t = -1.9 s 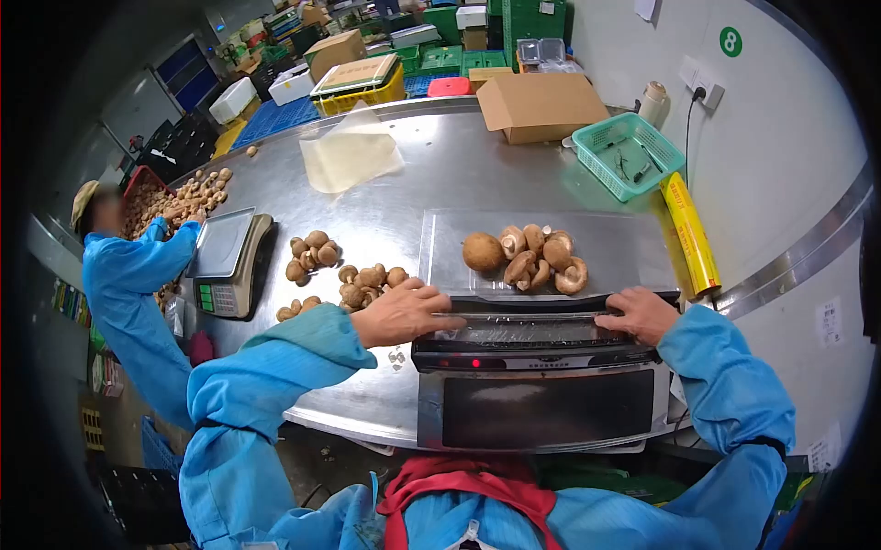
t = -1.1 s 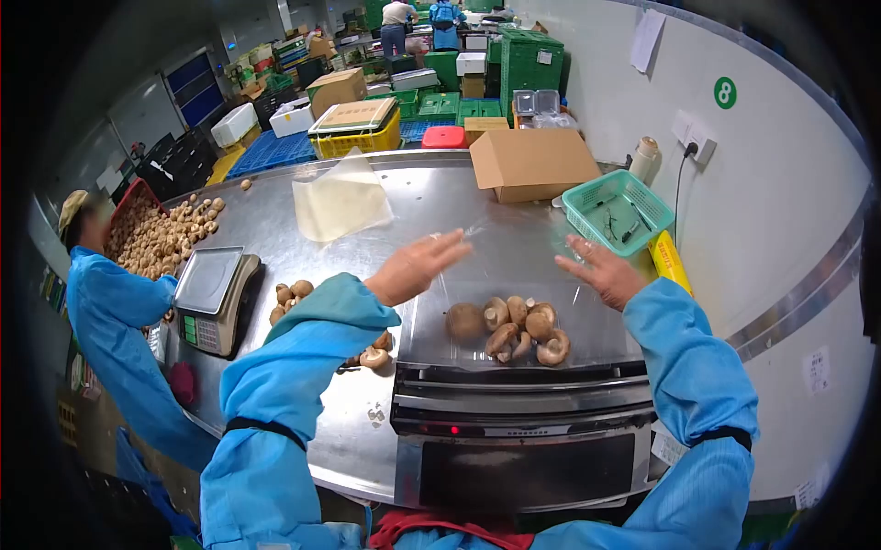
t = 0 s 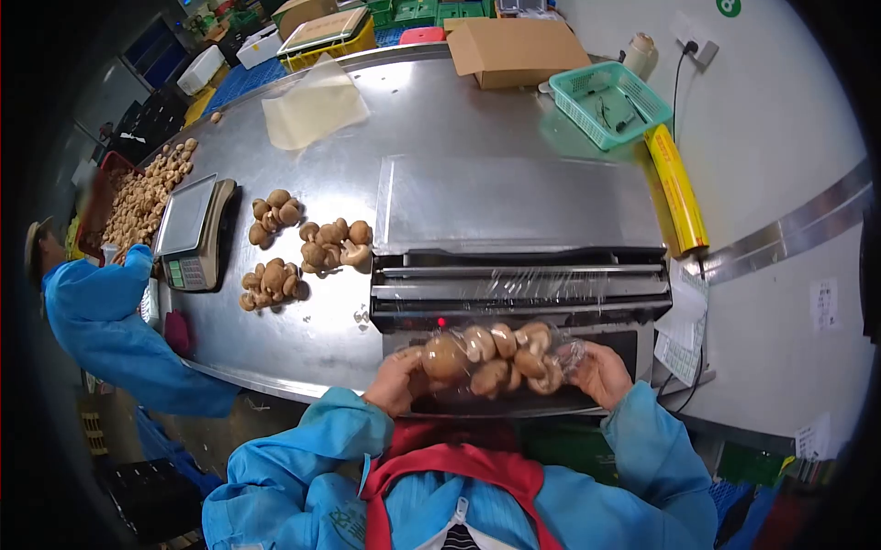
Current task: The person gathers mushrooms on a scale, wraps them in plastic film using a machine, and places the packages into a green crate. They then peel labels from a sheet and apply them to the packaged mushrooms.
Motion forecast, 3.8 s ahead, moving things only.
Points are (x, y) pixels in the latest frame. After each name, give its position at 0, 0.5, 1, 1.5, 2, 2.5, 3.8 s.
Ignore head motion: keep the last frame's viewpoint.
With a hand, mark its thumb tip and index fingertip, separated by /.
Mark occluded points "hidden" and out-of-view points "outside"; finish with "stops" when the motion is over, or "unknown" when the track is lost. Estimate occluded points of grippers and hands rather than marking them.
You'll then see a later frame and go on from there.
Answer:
clear tray of brown mushrooms: (496, 360) (485, 367) (474, 404) (459, 440) (383, 501) (373, 523) (609, 506)
left hand: (422, 350)/(441, 349) (411, 358)/(410, 370) (412, 364)/(406, 376) (424, 379)/(416, 384) (329, 464)/(322, 460) (360, 543)/(401, 535) (347, 407)/(356, 405)
right hand: (584, 341)/(565, 348) (566, 361)/(561, 369) (559, 425)/(546, 431) (467, 449)/(445, 442) (402, 480)/(379, 493) (420, 498)/(407, 492) (675, 490)/(679, 481)

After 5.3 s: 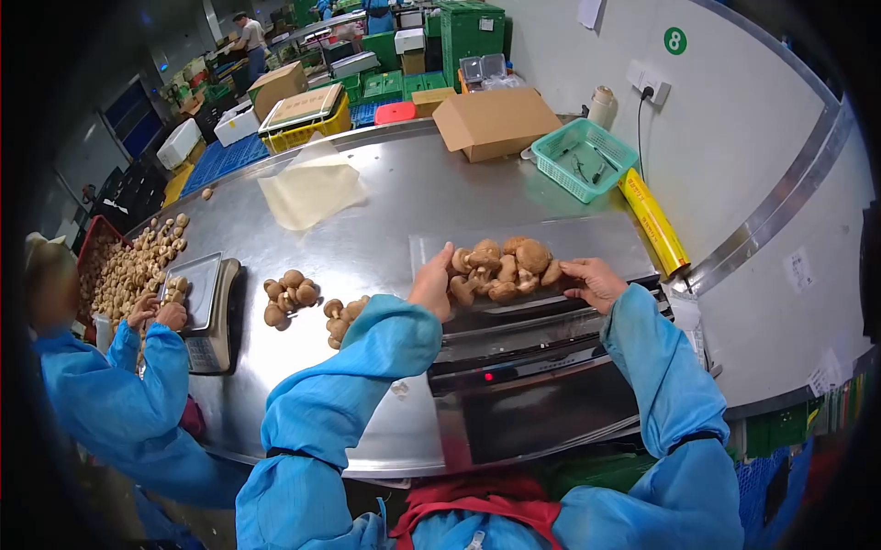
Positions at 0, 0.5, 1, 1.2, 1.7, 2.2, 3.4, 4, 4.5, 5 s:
clear tray of brown mushrooms: (504, 271) (522, 268) (522, 268) (522, 268) (525, 274) (546, 408) (547, 457) outside outside (673, 548)
clear plastic cling film: (537, 334) (535, 332) (563, 287) (523, 227) (521, 281) (535, 351) hidden hidden hidden hidden
left hand: (444, 242)/(463, 253) (442, 341)/(463, 333) (423, 291)/(424, 298) (443, 213)/(470, 187) (471, 273)/(476, 258) (484, 404)/(496, 404) (510, 432)/(503, 431) outside (569, 547)/(564, 542) outside
right hand: (561, 263)/(552, 266) (623, 310)/(612, 306) (691, 240)/(688, 234) (600, 205)/(584, 189) (571, 260)/(562, 253) (604, 374)/(594, 379) (576, 471)/(557, 457) (529, 549)/(507, 536) outside outside

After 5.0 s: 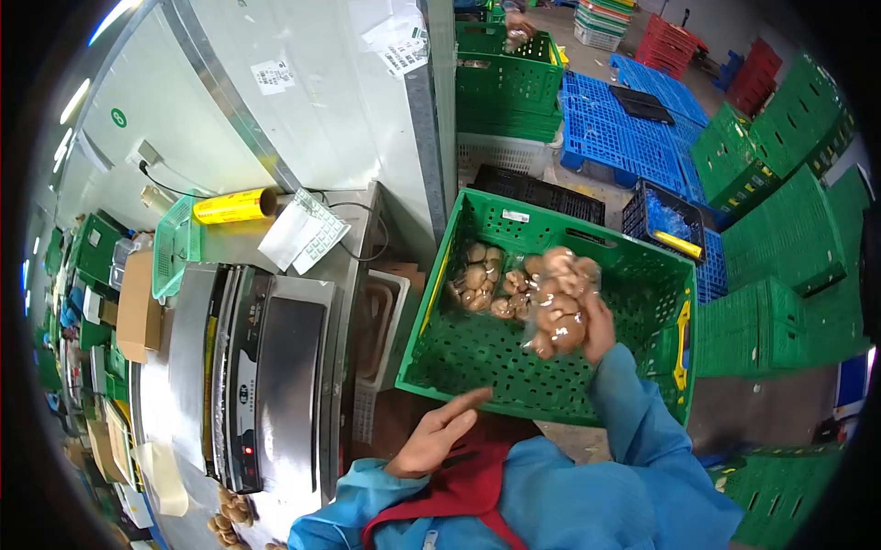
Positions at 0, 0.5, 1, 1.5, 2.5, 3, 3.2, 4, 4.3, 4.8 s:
clear tray of brown mushrooms: (562, 302) (572, 298) (571, 292) (496, 376) stops
clear tray of brown mushrooms: outside outside outside outside (233, 547) (188, 395) stops
clear plastic cling film: hidden hidden hidden hidden hidden (237, 389) (237, 389) (176, 406) (163, 376) (208, 383)
left hand: (469, 414)/(479, 390) (362, 443)/(371, 430) (332, 470)/(340, 461) (303, 534)/(303, 527) outside (165, 437)/(178, 425) (174, 458)/(172, 452) (155, 499)/(155, 497) (142, 431)/(130, 413) (179, 419)/(173, 410)
right hand: (588, 294)/(572, 292) (577, 297)/(591, 293) (582, 286)/(589, 276) (426, 289)/(416, 288) (219, 527)/(198, 507) (173, 362)/(172, 351) (193, 331)/(180, 330) (144, 299)/(145, 297) (151, 319)/(141, 340) (183, 345)/(179, 348)

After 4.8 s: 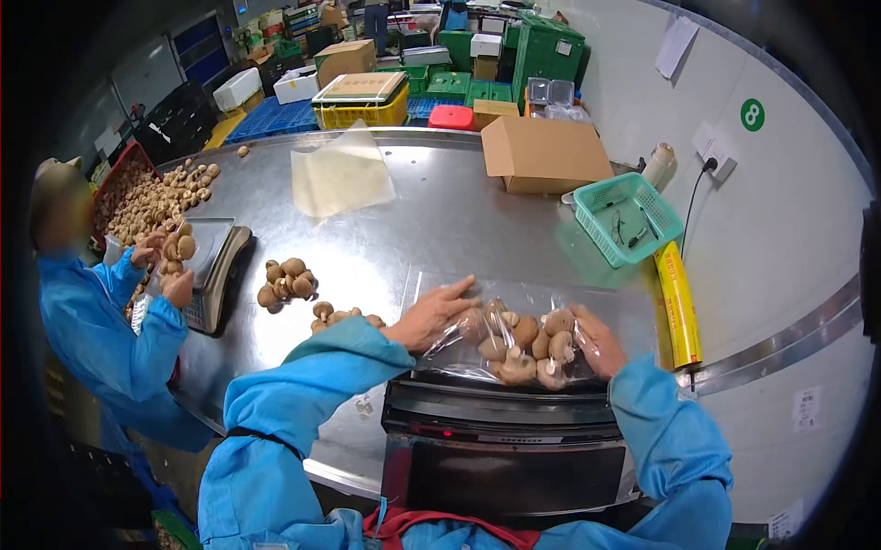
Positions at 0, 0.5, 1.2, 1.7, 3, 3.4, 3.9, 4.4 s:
clear tray of brown mushrooms: (518, 344) (495, 490) (480, 477) (482, 477) (484, 483) (475, 485) (475, 494) outside
clear plastic cling film: (515, 341) (513, 411) (513, 422) (516, 422) (514, 434) (522, 422) hidden hidden
left hand: (469, 315)/(478, 296) (436, 458)/(453, 463) (437, 447)/(430, 456) (429, 455)/(431, 460) (420, 456)/(422, 459) (403, 443)/(403, 449) (441, 454)/(436, 452) (442, 549)/(443, 548)
right hand: (575, 329)/(567, 316) (559, 463)/(541, 468) (544, 483)/(537, 486) (545, 481)/(537, 483) (556, 488)/(542, 492) (556, 501)/(543, 512) (538, 510)/(529, 506) outside

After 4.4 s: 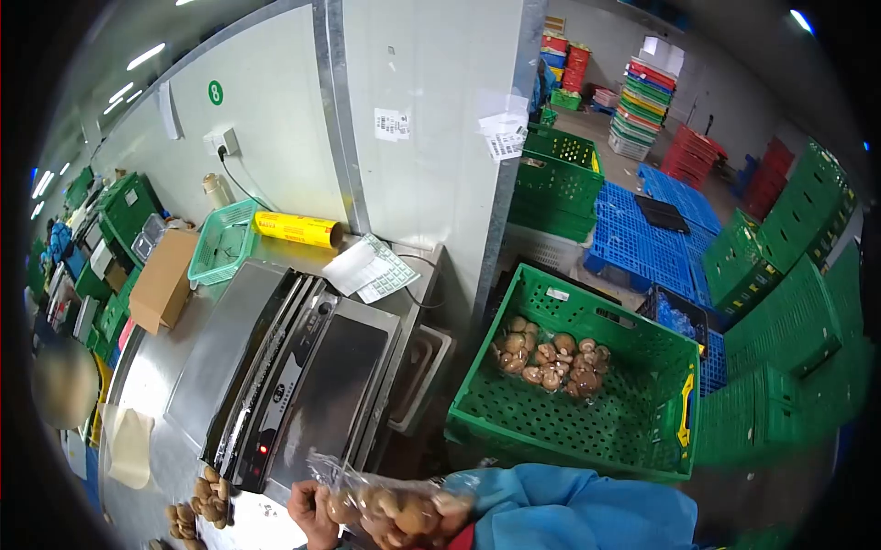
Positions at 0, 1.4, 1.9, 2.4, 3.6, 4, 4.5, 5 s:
clear tray of brown mushrooms: (396, 513) (506, 486) (632, 375) (622, 378) (617, 380) (609, 392) hidden hidden
left hand: (321, 490)/(320, 488) (423, 490)/(470, 467) (580, 362)/(585, 368) (522, 390)/(524, 390) (490, 416)/(490, 413) (324, 537)/(318, 531) outside outside
right hand: (378, 511)/(373, 528) (532, 489)/(504, 474) (624, 404)/(621, 388) (618, 391)/(627, 388) (609, 379)/(626, 365) (584, 351)/(586, 343) outside outside/(208, 537)

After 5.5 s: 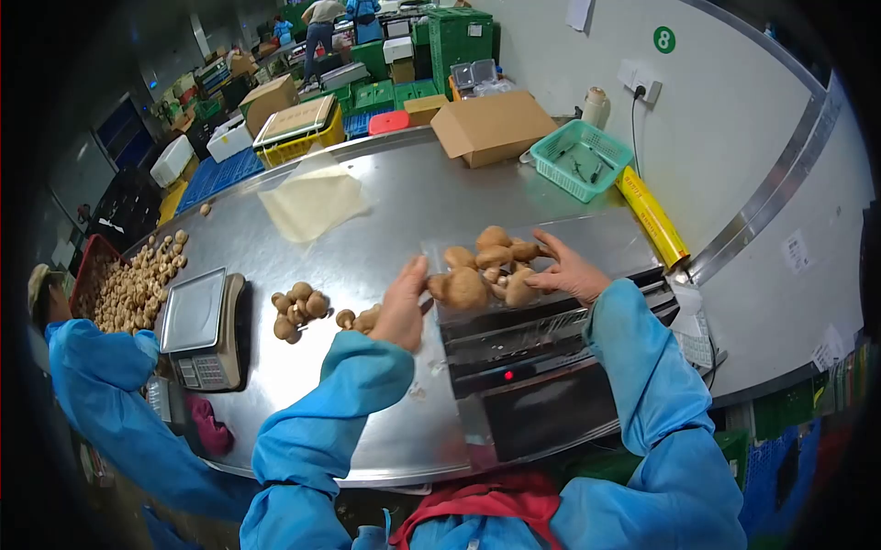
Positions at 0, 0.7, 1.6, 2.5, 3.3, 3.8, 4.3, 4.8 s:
clear tray of brown mushrooms: (486, 271) (543, 262) (543, 262) (528, 263) (566, 392) (570, 423) (568, 436) (556, 517)
clear plastic cling film: hidden (545, 330) (563, 316) (518, 268) (565, 334) (565, 323) stops
left hand: (417, 261)/(424, 262) (473, 339)/(500, 328) (484, 329)/(489, 329) (486, 251)/(490, 233) (493, 399)/(510, 401) (480, 414)/(481, 425) (520, 414)/(508, 422) (547, 491)/(550, 477)
right hand: (528, 281)/(534, 235) (634, 309)/(619, 306) (664, 278)/(662, 279) (573, 247)/(556, 223) (633, 354)/(618, 364) (646, 408)/(642, 423) (637, 439)/(630, 452) (614, 492)/(599, 486)

